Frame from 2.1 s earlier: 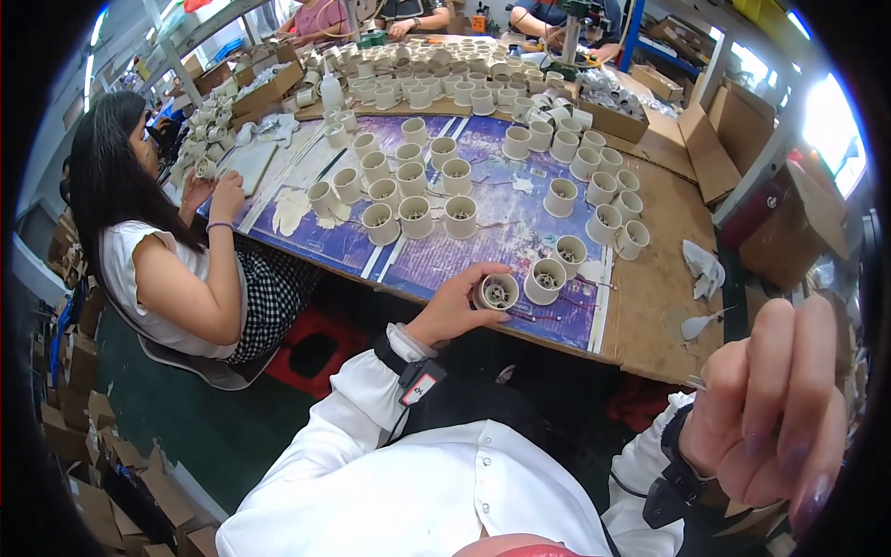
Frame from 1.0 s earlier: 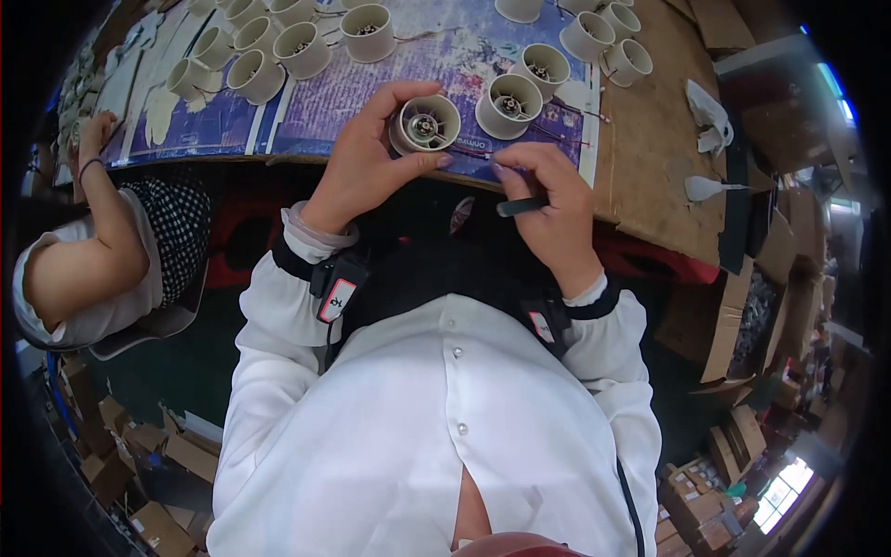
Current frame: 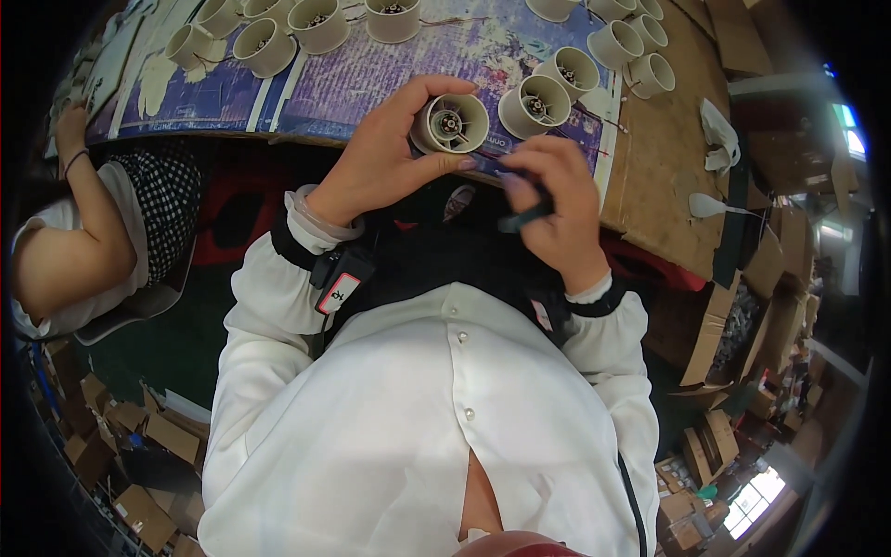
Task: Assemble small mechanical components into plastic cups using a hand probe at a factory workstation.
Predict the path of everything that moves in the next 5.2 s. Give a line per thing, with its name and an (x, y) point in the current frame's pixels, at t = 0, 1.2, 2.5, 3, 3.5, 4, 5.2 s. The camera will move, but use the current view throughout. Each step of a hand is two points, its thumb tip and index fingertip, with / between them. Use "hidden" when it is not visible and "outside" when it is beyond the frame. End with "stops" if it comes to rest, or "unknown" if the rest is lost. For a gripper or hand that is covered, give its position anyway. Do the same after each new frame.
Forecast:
dark tweezers probe: (523, 217) (587, 161) (538, 137) (539, 135) (543, 131) (548, 128) (539, 133)
right hand: (513, 174)/(515, 157) (538, 150)/(543, 137) (498, 133)/(505, 122) (494, 133)/(503, 124) (495, 127)/(504, 119) (497, 125)/(506, 119) (490, 130)/(498, 122)

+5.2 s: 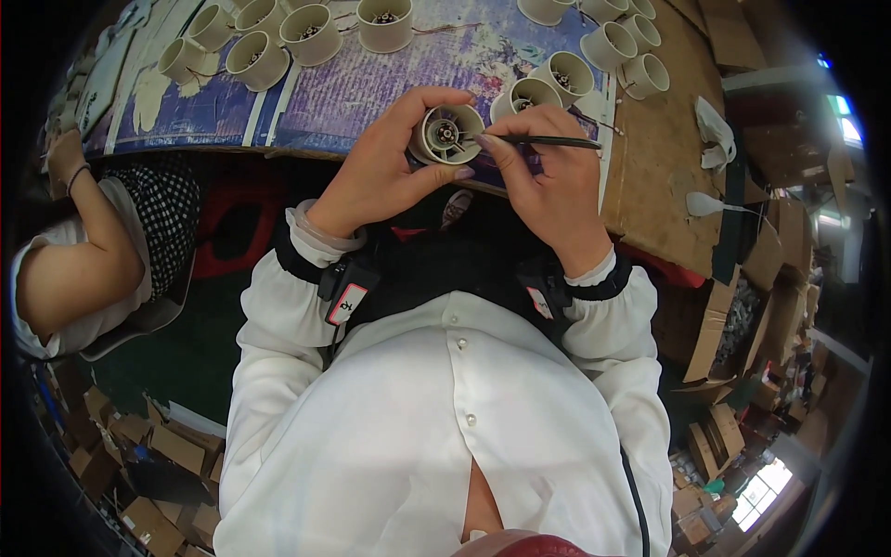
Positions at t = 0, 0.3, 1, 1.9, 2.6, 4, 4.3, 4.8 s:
cream plastic cup with motor and wires: (450, 134) (450, 134) (449, 138) (495, 150) stops
cream plastic cup with motor and wires: (564, 78) (564, 78) (564, 78) (564, 78) (564, 78) (519, 53) stops
dark tweezers probe: (536, 139) (535, 143) (676, 200) (623, 137) stops
white glue bottle with long nozzle: (703, 205) (703, 205) (703, 205) (702, 202) (665, 161) (641, 145) stops
left hand: (464, 173)/(463, 102) (463, 175)/(462, 103) (465, 176)/(463, 104) (473, 180)/(463, 103) (541, 56)/(536, 47) (479, 41)/(483, 37) (481, 42)/(484, 38) (489, 45)/(489, 35)
right hand: (488, 140)/(495, 131) (487, 142)/(495, 134) (643, 186)/(651, 180) (699, 211)/(711, 214) (641, 165)/(648, 147) (630, 149)/(633, 140) (622, 150)/(628, 139) (618, 153)/(628, 139)

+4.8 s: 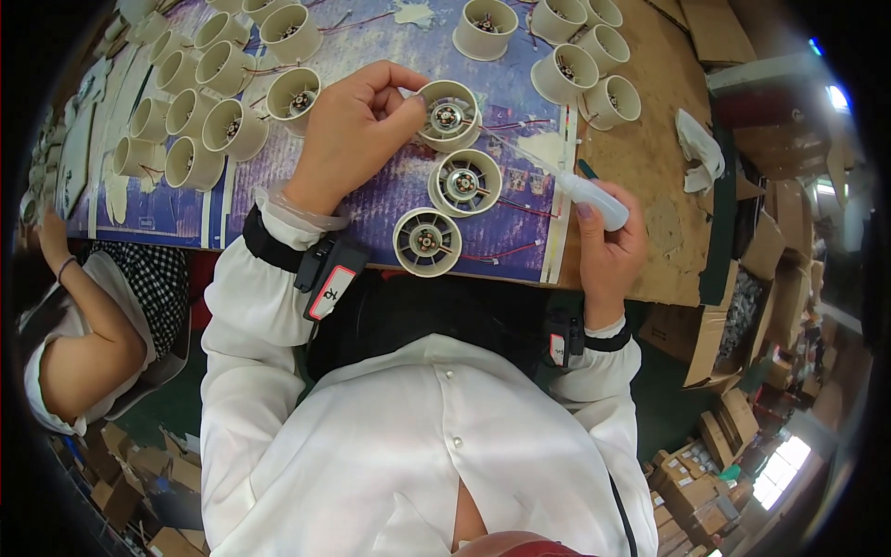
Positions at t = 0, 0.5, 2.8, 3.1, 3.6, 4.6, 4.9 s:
white glue bottle with long nozzle: (594, 201) (596, 202) (597, 214) (597, 214) (599, 214) (633, 223) (620, 246)
left hand: (419, 106)/(421, 89) (431, 114)/(432, 96) (432, 116)/(430, 99) (432, 116)/(430, 99) (432, 116)/(432, 99) (435, 116)/(422, 102) (448, 162)/(425, 149)
right hand: (579, 205)/(591, 184) (582, 208)/(593, 185) (578, 221)/(599, 196) (578, 221)/(599, 198) (580, 221)/(601, 198) (627, 232)/(631, 209) (616, 252)/(624, 227)

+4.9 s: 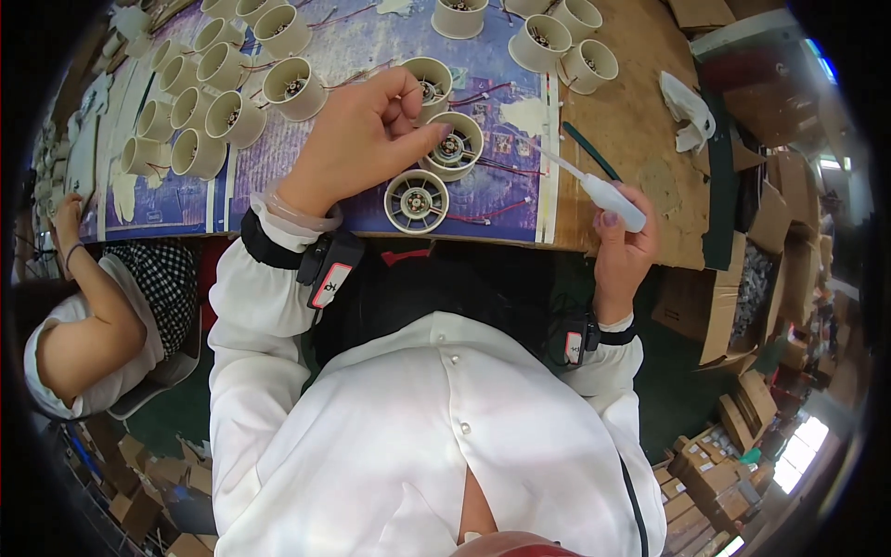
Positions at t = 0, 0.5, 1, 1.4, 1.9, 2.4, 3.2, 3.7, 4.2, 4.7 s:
cream plastic cup with motor and wires: (451, 145) (425, 133) (427, 132) (428, 134) (428, 136) (432, 138) (434, 140) (434, 140) (435, 140) (407, 127)
white glue bottle with long nozzle: (614, 202) (600, 209) (586, 197) (582, 196) (583, 197) (590, 201) (585, 217) (585, 212) (587, 210) (615, 207)
left hand: (433, 129)/(410, 120) (389, 120)/(389, 103) (392, 120)/(392, 104) (392, 121)/(392, 106) (395, 122)/(393, 109) (409, 137)/(405, 115) (409, 140)/(407, 119) (408, 141)/(406, 120) (407, 140)/(405, 118) (387, 123)/(377, 106)
right hand: (610, 208)/(617, 185) (588, 217)/(605, 192) (568, 209)/(588, 182) (564, 206)/(583, 180) (567, 209)/(582, 183) (572, 212)/(590, 186) (568, 224)/(587, 201) (567, 223)/(588, 199) (572, 218)/(591, 193) (600, 212)/(616, 187)

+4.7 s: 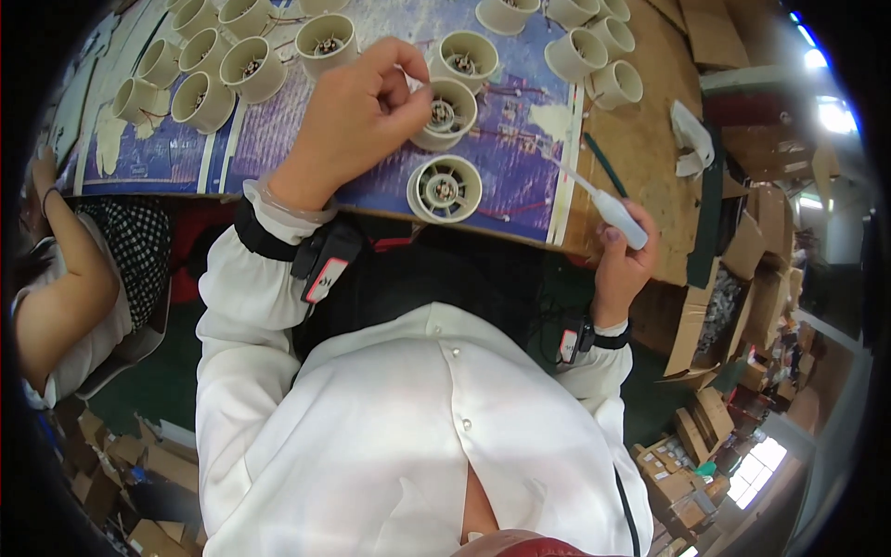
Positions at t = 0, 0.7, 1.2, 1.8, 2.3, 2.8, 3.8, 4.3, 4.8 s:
cream plastic cup with motor and wires: (445, 189) (427, 178) (427, 176) (428, 174) (432, 178) (435, 186) (439, 185) stops
white glue bottle with long nozzle: (620, 220) (593, 245) (580, 247) (577, 247) (574, 248) (580, 250) (581, 258) (605, 245) (674, 226)
left hand: (422, 104)/(417, 85) (392, 164)/(394, 144) unknown
right hand: (605, 223)/(622, 202) (573, 248)/(596, 227) (559, 249)/(581, 231) unknown

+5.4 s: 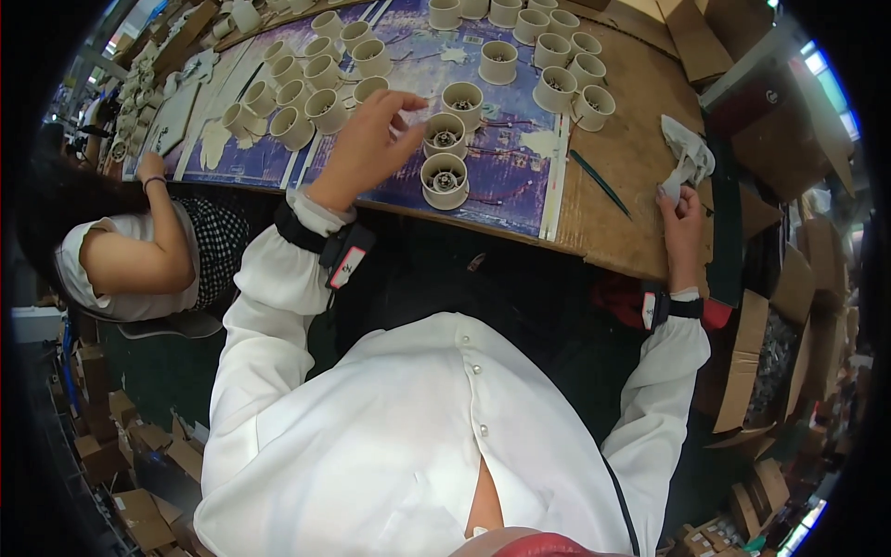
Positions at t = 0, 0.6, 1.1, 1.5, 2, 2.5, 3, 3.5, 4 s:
cream plastic cup with motor and wires: (444, 181) (444, 181) (444, 181) (458, 177) (350, 173) (297, 151) (285, 137) (287, 140) hidden
cream plastic cup with motor and wires: (444, 138) (444, 138) (444, 138) (455, 137) (386, 139) (341, 109) (309, 94) stops
cream plastic cup with motor and wires: (461, 104) (461, 104) (461, 104) (470, 98) (412, 99) (379, 74) (359, 75) stops
white glue bottle with long nozzle: (671, 187) (679, 204) stops
left hand: (424, 130)/(420, 106) (405, 173)/(400, 150) (442, 192)/(428, 167) (460, 205)/(451, 195) (346, 199)/(339, 191) (291, 165)/(286, 159) (279, 153)/(274, 148) (297, 134)/(290, 120) (337, 106)/(340, 93)
right hand: (664, 192)/(668, 188) (671, 211)/(685, 205) (500, 123)/(499, 111) (473, 117)/(486, 112) (415, 112)/(429, 109) (377, 84)/(390, 82) (351, 59)/(366, 60) (420, 97)/(425, 91) (491, 203)/(489, 194)

